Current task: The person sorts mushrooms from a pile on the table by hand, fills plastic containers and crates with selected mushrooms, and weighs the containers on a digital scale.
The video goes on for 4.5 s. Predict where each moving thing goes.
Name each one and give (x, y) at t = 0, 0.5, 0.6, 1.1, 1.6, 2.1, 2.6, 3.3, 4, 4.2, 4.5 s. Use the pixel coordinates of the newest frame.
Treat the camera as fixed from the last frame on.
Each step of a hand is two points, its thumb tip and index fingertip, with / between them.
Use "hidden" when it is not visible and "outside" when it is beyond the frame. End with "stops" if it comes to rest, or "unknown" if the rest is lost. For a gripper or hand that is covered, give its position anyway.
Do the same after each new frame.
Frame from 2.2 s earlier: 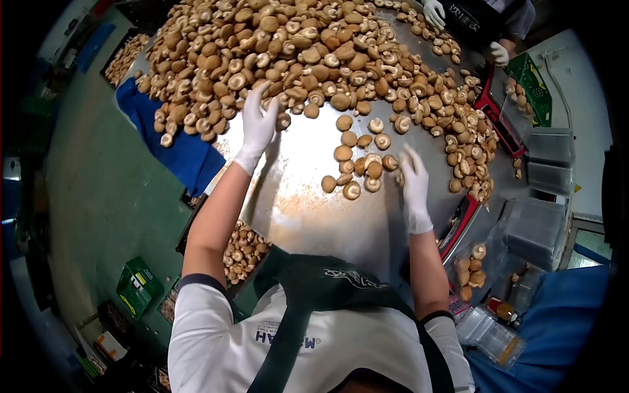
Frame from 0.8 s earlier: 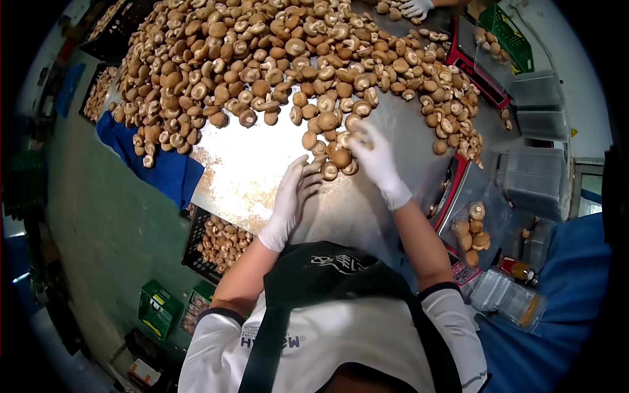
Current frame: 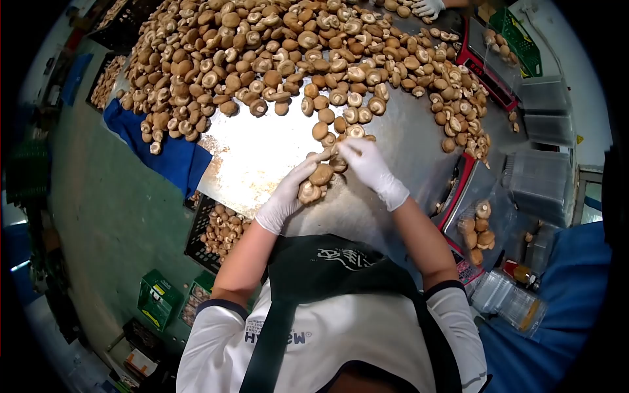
handful of brown mushrooms: (316, 183) (279, 163) (282, 160) (289, 162) (293, 164) (299, 170) (299, 166) (301, 170) (380, 174) (450, 202) (479, 237)
left hand: (312, 162)/(329, 156) (282, 161)/(274, 141) (286, 159)/(279, 140) (289, 154)/(288, 138) (271, 145)/(299, 144) (275, 153)/(307, 152) (287, 146)/(305, 136) (290, 150)/(314, 154) (400, 173)/(406, 170) (468, 216)/(470, 206) (489, 251)/(508, 223)
right hand: (337, 149)/(335, 146) (313, 143)/(310, 136) (316, 147)/(314, 145) (338, 104)/(340, 99) (349, 74)/(353, 58) (415, 103)/(401, 88) (364, 90)/(368, 80) (365, 75)/(363, 64) (428, 198)/(432, 182) (483, 236)/(492, 226) (493, 264)/(503, 256)

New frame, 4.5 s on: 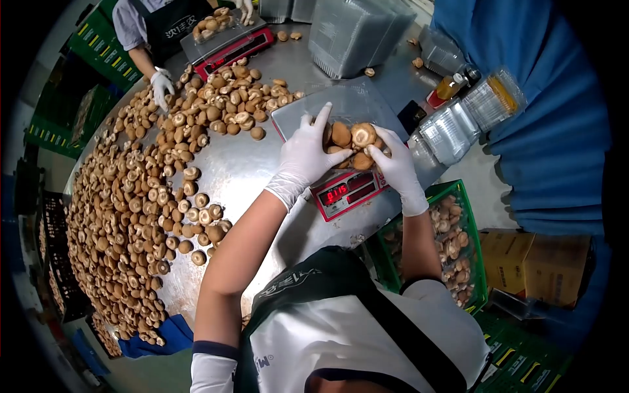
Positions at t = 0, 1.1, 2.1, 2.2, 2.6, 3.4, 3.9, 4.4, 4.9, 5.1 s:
clear plastic clamshell container: (350, 138) (350, 138) (335, 142) (335, 141) (337, 147) (429, 241) (423, 244) hidden hidden hidden
handful of brown mushrooms: (350, 142) (335, 149) (332, 147) (332, 147) (326, 146) (409, 230) hidden hidden hidden hidden
left hand: (345, 151)/(327, 113) (266, 239)/(257, 218) (307, 174)/(298, 159) (300, 169)/(303, 163) (308, 180)/(307, 177) (392, 262)/(397, 257) (277, 248)/(281, 240) (236, 262)/(237, 259) (225, 283)/(225, 277) (221, 276)/(215, 269)
right hand: (371, 147)/(373, 128) (279, 233)/(265, 218) (380, 92)/(377, 91) (392, 92)/(378, 88) (377, 155)/(375, 148) (445, 247)/(446, 234) (431, 178)/(444, 166) (352, 17)/(360, 22) outside outside

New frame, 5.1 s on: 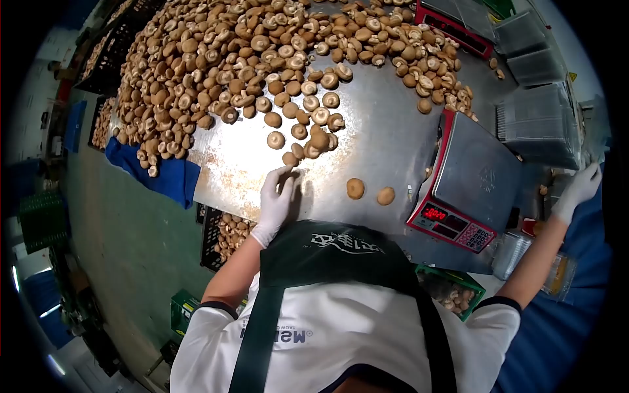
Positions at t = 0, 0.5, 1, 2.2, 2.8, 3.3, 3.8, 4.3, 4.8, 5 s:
clear plastic clamshell container: (593, 133) (476, 186) stops
handful of brown mushrooms: hidden (301, 129) (278, 192) (306, 202) (307, 202) (297, 190) (360, 167) (488, 190) (474, 194) (474, 194)
round brown mushroom: (385, 196) (385, 196) hidden (353, 137) hidden hidden hidden hidden hidden hidden
round brown mushroom: (355, 188) (355, 188) (341, 158) (351, 154) hidden hidden hidden hidden hidden hidden
left hand: (291, 179)/(290, 168) (295, 124)/(299, 117) (264, 178)/(279, 182) (297, 187)/(312, 182) (284, 184)/(312, 185) (267, 176)/(299, 172) (338, 148)/(367, 148) (495, 214)/(495, 189) (289, 132)/(276, 116) (277, 137)/(262, 120)
right hand: (594, 163)/(593, 159) (460, 238)/(472, 226) (332, 170)/(338, 145) (350, 146)/(348, 124) (314, 129)/(309, 113) (310, 135)/(306, 124) (389, 162)/(390, 146) (497, 207)/(501, 193) (360, 169)/(378, 145) (316, 134)/(322, 108)

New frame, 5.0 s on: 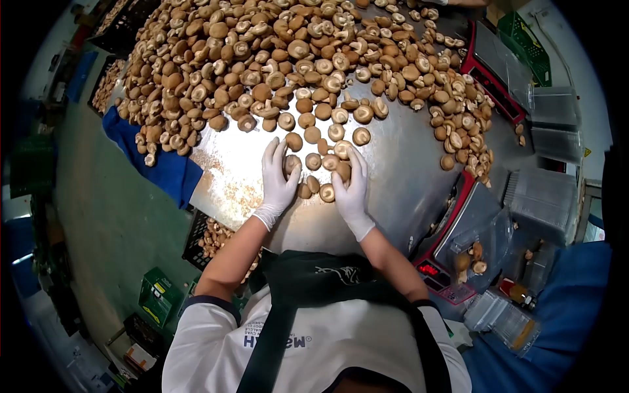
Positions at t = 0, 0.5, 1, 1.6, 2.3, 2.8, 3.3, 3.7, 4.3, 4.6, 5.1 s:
handful of brown mushrooms: hidden hidden (331, 190) (312, 212) (301, 210) (307, 213) (296, 212) (295, 215) (322, 236) (324, 243) (308, 231)
left hand: (297, 165)/(284, 142) (337, 108)/(342, 87) (326, 147)/(321, 123) (310, 198)/(323, 188) (294, 192)/(311, 174) (306, 195)/(317, 185) (292, 204)/(300, 193) (285, 202)/(303, 204) (322, 240)/(323, 214) (316, 222)/(325, 225) (306, 224)/(309, 216)
right hand: (339, 173)/(353, 149) (363, 120)/(365, 107) (401, 163)/(393, 154) (361, 126)/(361, 121) (335, 127)/(338, 112) (315, 196)/(309, 184) (370, 196)/(348, 186) (371, 186)/(360, 173) (338, 230)/(336, 210) (324, 256)/(328, 230) (344, 199)/(348, 180)

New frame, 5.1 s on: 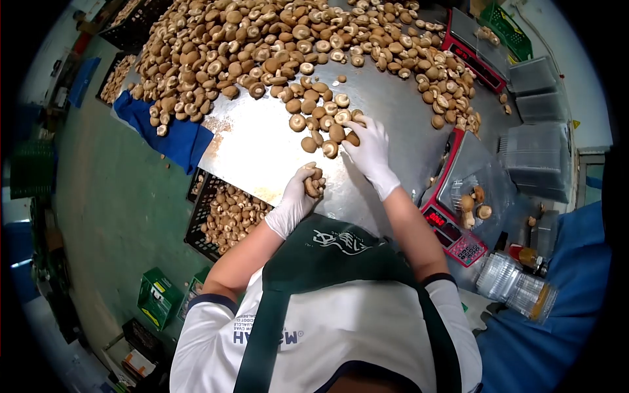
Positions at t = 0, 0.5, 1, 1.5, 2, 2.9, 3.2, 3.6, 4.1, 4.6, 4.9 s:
handful of brown mushrooms: (313, 182) (314, 181) (294, 168) (291, 170) (287, 170) (436, 174) (500, 209) (472, 198) stops
left hand: (313, 169)/(315, 164) (311, 166)/(316, 163) (295, 165)/(294, 153) (290, 165)/(289, 151) (281, 161)/(285, 147) (434, 153)/(436, 145) (502, 211)/(506, 191) (442, 185)/(449, 155) (271, 129)/(262, 115) (284, 86)/(281, 71) (294, 116)/(291, 105)
right hand: (347, 141)/(349, 123) (333, 143)/(338, 126) (372, 114)/(355, 107) (328, 128)/(326, 114) (362, 142)/(349, 131) (438, 172)/(457, 149) (498, 208)/(511, 201) (484, 208)/(493, 194) (378, 147)/(395, 128) (309, 90)/(309, 74) (320, 110)/(315, 98)

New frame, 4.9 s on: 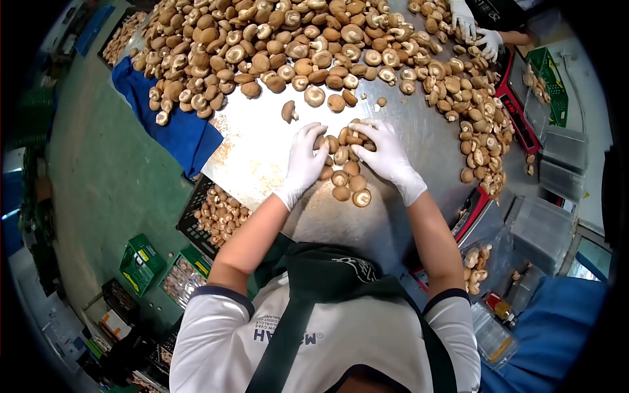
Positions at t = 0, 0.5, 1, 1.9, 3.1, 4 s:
large brown mushroom: (321, 145) (300, 137) (298, 136) (294, 134) (292, 134) hidden
small bunch of brown mushrooms: hidden (313, 98) (325, 71) (305, 97) (303, 74) (151, 159)
left hand: (325, 144)/(323, 128) (298, 146)/(291, 125) (306, 145)/(292, 121) (300, 144)/(285, 118) (299, 144)/(287, 121) (299, 142)/(288, 128)
right hand: (358, 147)/(355, 130) (313, 103)/(308, 93) (330, 65)/(324, 52) (305, 102)/(306, 89) (301, 83)/(306, 51) (159, 167)/(132, 146)

